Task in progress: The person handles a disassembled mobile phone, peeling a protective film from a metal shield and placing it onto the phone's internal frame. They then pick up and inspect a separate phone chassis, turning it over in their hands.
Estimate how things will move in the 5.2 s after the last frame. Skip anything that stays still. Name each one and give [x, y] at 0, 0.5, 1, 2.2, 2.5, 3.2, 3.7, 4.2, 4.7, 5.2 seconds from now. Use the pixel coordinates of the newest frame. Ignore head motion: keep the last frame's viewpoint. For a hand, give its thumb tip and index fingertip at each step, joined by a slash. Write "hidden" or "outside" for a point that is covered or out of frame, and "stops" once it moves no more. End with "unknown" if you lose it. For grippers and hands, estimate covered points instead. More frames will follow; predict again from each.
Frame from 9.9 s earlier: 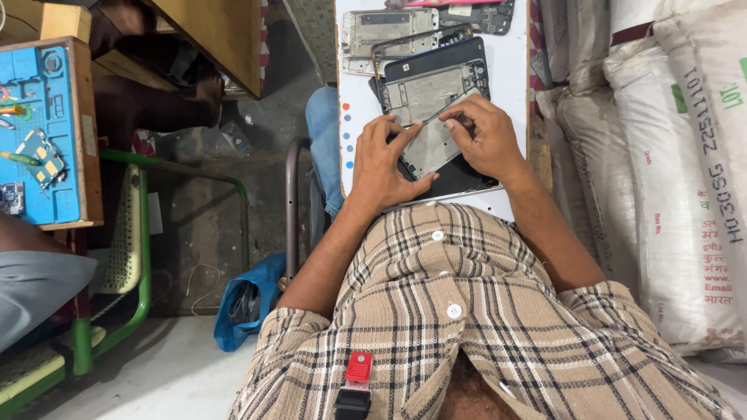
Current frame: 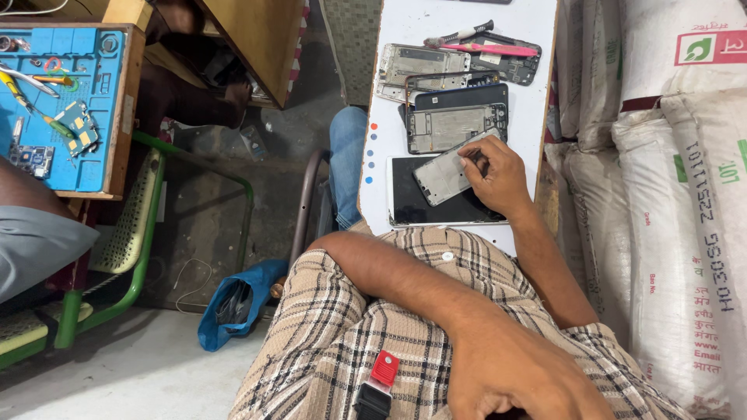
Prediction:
right hand: [463, 160]/[463, 152] [463, 159]/[462, 151] [461, 158]/[461, 150] [509, 142]/[510, 136] [466, 169]/[466, 163] [426, 176]/[430, 173] [502, 134]/[507, 133] [498, 136]/[502, 135] [471, 150]/[477, 148] [497, 147]/[501, 143]

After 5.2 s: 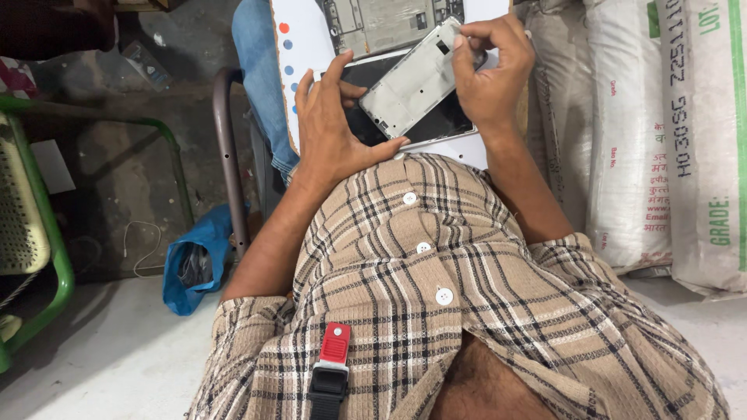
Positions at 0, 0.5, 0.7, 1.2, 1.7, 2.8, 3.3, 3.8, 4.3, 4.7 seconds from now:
grey metal phone shield plate: [416, 79] [422, 82] [419, 78] [441, 67] [456, 113] [441, 89] [438, 90] [437, 93] [438, 94] [430, 89]
left hand: [404, 143]/[345, 52] [405, 145]/[349, 58] [404, 143]/[351, 65] [422, 155]/[380, 52] [420, 129]/[430, 44] [402, 119]/[400, 38] [402, 120]/[398, 37] [400, 128]/[398, 43] [402, 129]/[402, 46] [397, 123]/[395, 39]
right hand: [458, 36]/[462, 30] [469, 33]/[474, 27] [480, 31]/[483, 24] [472, 34]/[472, 29] [442, 81]/[439, 79] [409, 56]/[412, 49] [396, 97]/[401, 86] [395, 117]/[395, 109] [397, 104]/[401, 94] [416, 72]/[420, 64]

